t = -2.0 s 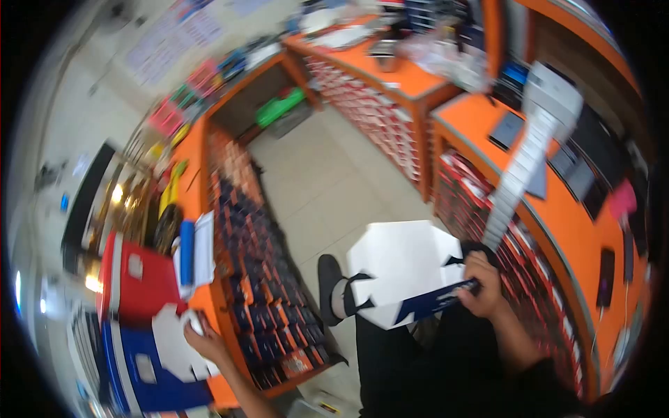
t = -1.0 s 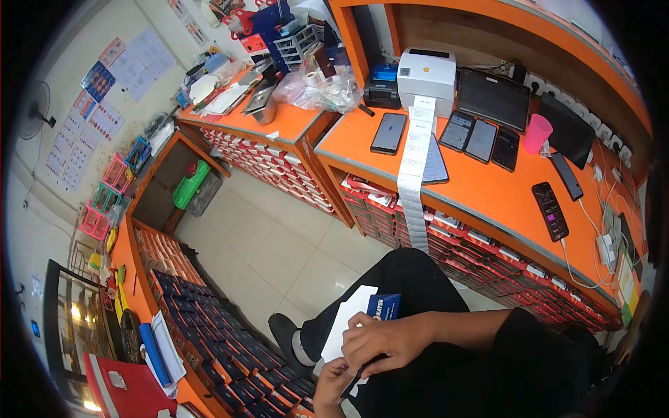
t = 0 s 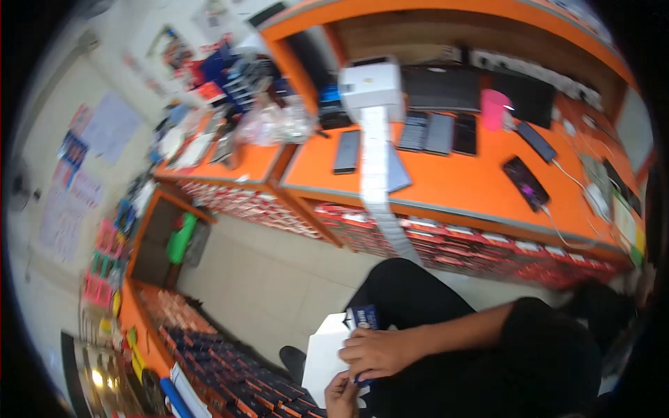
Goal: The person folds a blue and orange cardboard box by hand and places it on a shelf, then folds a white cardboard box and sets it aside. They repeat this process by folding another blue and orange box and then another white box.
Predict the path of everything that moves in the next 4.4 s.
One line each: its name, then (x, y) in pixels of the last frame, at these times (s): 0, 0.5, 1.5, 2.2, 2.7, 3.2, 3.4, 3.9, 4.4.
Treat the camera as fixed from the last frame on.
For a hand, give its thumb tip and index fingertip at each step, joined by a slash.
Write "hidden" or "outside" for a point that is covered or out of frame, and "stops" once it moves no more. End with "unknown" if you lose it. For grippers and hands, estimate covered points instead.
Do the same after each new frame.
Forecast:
blue and orange cardboard box with white inside: (340, 353) (360, 335) (379, 288) (374, 280) (379, 283) (395, 317) (411, 312) (404, 277) (377, 272)
left hand: (357, 378)/(360, 371) (365, 356)/(361, 349) (354, 330)/(348, 318) (359, 315)/(350, 315) (363, 329)/(351, 321) (330, 359)/(329, 332) (370, 355)/(363, 327) (393, 336)/(389, 307) (357, 316)/(330, 302)
right hand: (360, 379)/(354, 374) (379, 349)/(376, 344) (409, 304)/(393, 283) (399, 310)/(391, 300) (411, 330)/(404, 324) (431, 346)/(425, 344) (421, 334)/(421, 331) (396, 302)/(395, 299) (377, 301)/(372, 300)

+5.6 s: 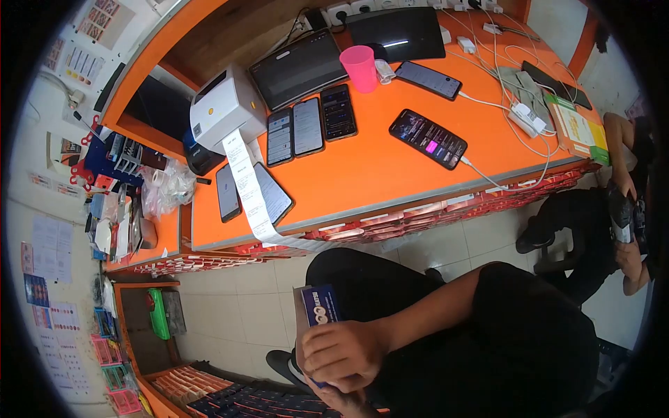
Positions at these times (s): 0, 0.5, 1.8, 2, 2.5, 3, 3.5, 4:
blue and orange cardboard box with white inside: (318, 319) (325, 333) (296, 333) (292, 328) (330, 353) (325, 390) outside outside
left hand: (315, 383)/(308, 360) (345, 370)/(304, 358) (278, 365)/(282, 361) (283, 365)/(277, 358) (318, 375)/(298, 365) (338, 390)/(319, 379) outside/(336, 406) (391, 417)/(389, 414)
right hand: (330, 378)/(318, 375) (332, 351)/(319, 350) (313, 332)/(288, 301) (314, 331)/(281, 297) (346, 339)/(309, 325) (371, 359)/(342, 342) (344, 403)/(324, 417) (328, 394)/(315, 394)

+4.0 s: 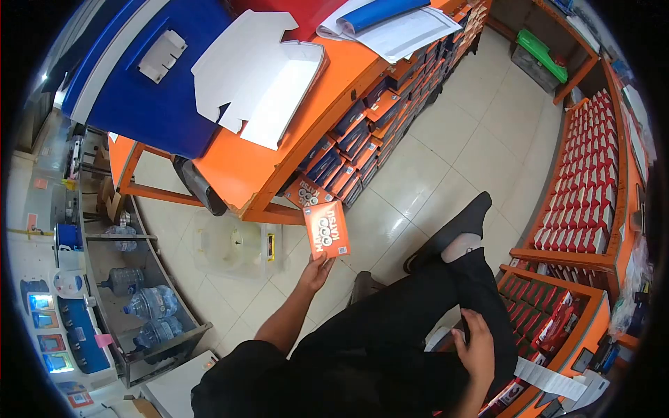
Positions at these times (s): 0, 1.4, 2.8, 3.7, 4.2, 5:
blue and orange cardboard box with white inside: (326, 230) (309, 197) stops
blue and orange cardboard box with white inside: (259, 79) (259, 79) (487, 245) (452, 377) (449, 358) (467, 404)
left hand: (325, 251)/(325, 242) (378, 217)/(382, 207) (459, 332)/(466, 309) (430, 397)/(426, 393) (453, 389)/(456, 386) (440, 411)/(464, 400)
right hand: (455, 329)/(465, 308) (447, 351)/(457, 335) (467, 384)/(493, 379) outside (453, 400)/(462, 400) outside/(470, 414)

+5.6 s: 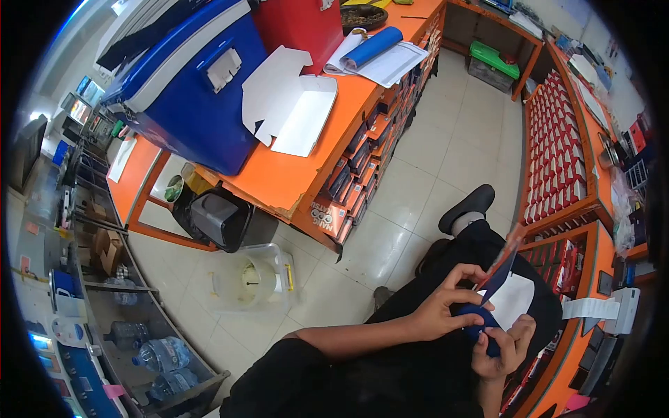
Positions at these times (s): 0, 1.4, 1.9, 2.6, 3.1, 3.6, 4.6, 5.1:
blue and orange cardboard box with white inside: (497, 301) (523, 304) (518, 320) (506, 317) (504, 324) (504, 320) (515, 327) (521, 313)
left hand: (480, 324)/(488, 307) (519, 292)/(512, 290) (501, 337)/(511, 330) (492, 323)/(511, 301) (487, 341)/(507, 311) (490, 330)/(503, 307) (497, 340)/(508, 315) (504, 329)/(516, 308)
right hand: (481, 329)/(490, 328) (525, 318)/(524, 314) (528, 320)/(529, 317) (514, 323)/(518, 320) (517, 325)/(520, 323) (519, 323)/(521, 321) (535, 321)/(537, 317) (537, 308)/(540, 307)

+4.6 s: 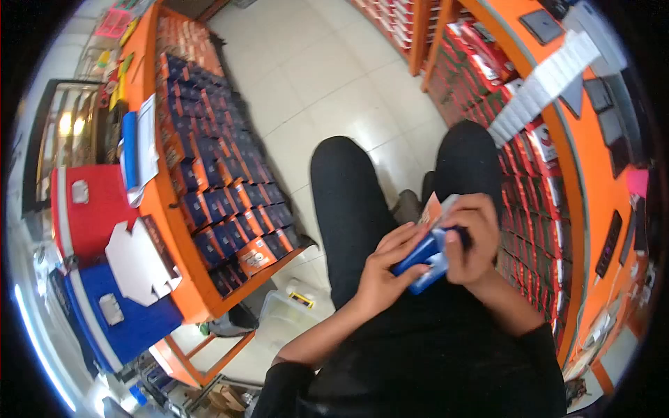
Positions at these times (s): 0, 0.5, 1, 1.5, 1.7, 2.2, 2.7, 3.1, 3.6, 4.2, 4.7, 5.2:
blue and orange cardboard box with white inside: (431, 249) (415, 235) (375, 222) (395, 225) (402, 219) (405, 195) (404, 186) (393, 190) (353, 201) (364, 170) (375, 177) (390, 198)
left hand: (428, 270)/(421, 226) (422, 256)/(409, 227) (302, 216)/(318, 210) (336, 200)/(370, 196) (345, 202)/(374, 200) (346, 192)/(367, 188) (344, 187)/(356, 182) (331, 198)/(346, 190) (313, 214)/(329, 197) (286, 221)/(288, 186) (311, 211)/(290, 175) (327, 200)/(340, 180)
right hand: (450, 226)/(449, 217) (430, 213)/(435, 207) (480, 174)/(454, 168) (468, 286)/(440, 226) (431, 249)/(440, 205) (442, 212)/(458, 169) (447, 190)/(460, 156) (435, 187)/(458, 166) (426, 228)/(440, 179) (449, 179)/(430, 157) (438, 206)/(430, 170) (474, 221)/(453, 170)

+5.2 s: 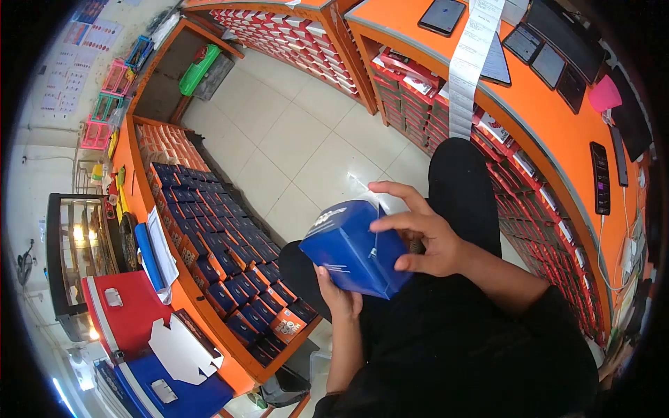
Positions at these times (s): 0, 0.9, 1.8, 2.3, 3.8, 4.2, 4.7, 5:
blue and orange cardboard box with white inside: (355, 249) (361, 240) (351, 244) (387, 278) (389, 312) (333, 313) (294, 324) (298, 321)
left hand: (316, 264)/(324, 243) (320, 263)/(330, 245) (330, 281)/(311, 271) (366, 309)/(329, 285) (376, 326)/(383, 304) (309, 333)/(322, 311) (303, 330)/(307, 317) (308, 324)/(311, 313)
right hand: (404, 249)/(380, 214) (409, 218)/(419, 191) (401, 249)/(390, 202) (431, 281)/(418, 247) (414, 298)/(401, 286) (346, 342)/(316, 299) (256, 372)/outside (243, 361)/outside

